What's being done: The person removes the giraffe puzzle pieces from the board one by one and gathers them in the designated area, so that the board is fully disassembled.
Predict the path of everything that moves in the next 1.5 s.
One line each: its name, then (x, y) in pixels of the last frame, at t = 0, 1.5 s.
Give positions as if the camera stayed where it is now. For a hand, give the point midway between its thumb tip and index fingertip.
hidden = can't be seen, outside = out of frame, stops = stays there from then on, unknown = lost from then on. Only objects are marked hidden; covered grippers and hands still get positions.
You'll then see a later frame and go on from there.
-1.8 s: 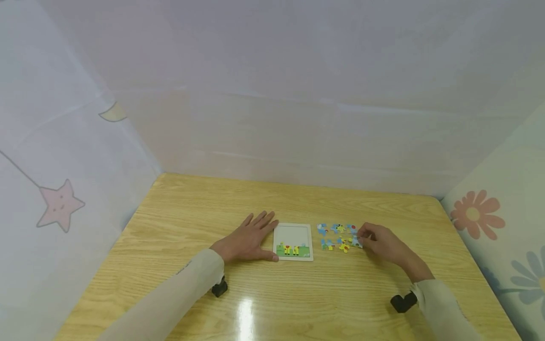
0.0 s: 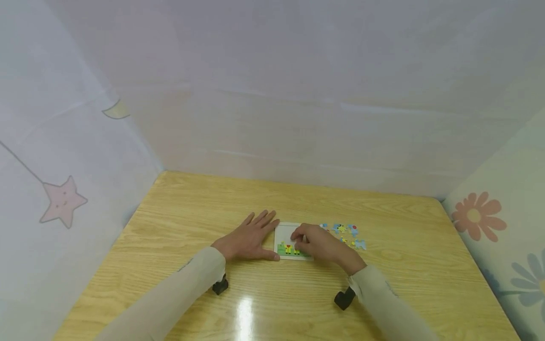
right hand: (286, 243) (275, 249)

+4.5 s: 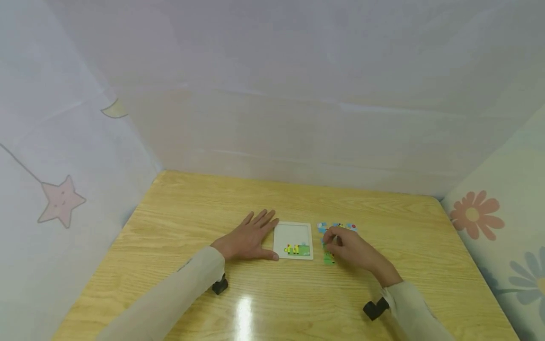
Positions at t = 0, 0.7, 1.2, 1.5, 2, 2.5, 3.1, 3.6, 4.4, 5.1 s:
yellow giraffe legs puzzle piece: (293, 250) (293, 250) (292, 250) (292, 250) (291, 251) (298, 250) (320, 249) (334, 252) (345, 258) (345, 260)
right hand: (318, 246) (292, 248) (288, 251) (289, 251) (288, 253) (293, 247) (316, 247) (332, 250) (341, 254) (334, 246)

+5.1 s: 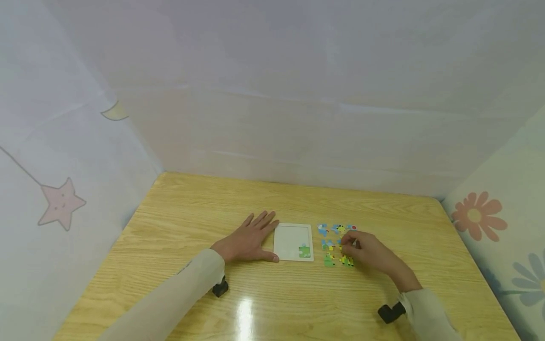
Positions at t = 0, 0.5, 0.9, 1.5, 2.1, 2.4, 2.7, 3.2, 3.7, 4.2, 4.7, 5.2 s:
green and pale blue corner puzzle piece: (304, 251) (304, 251) (304, 251) (304, 251) (304, 250) (307, 248) (318, 247) (342, 246) (358, 251) (369, 260) stops
right hand: (335, 248) (309, 247) (298, 246) (297, 247) (297, 244) (301, 241) (312, 241) (337, 240) (355, 245) (362, 255) (357, 251) (356, 252)

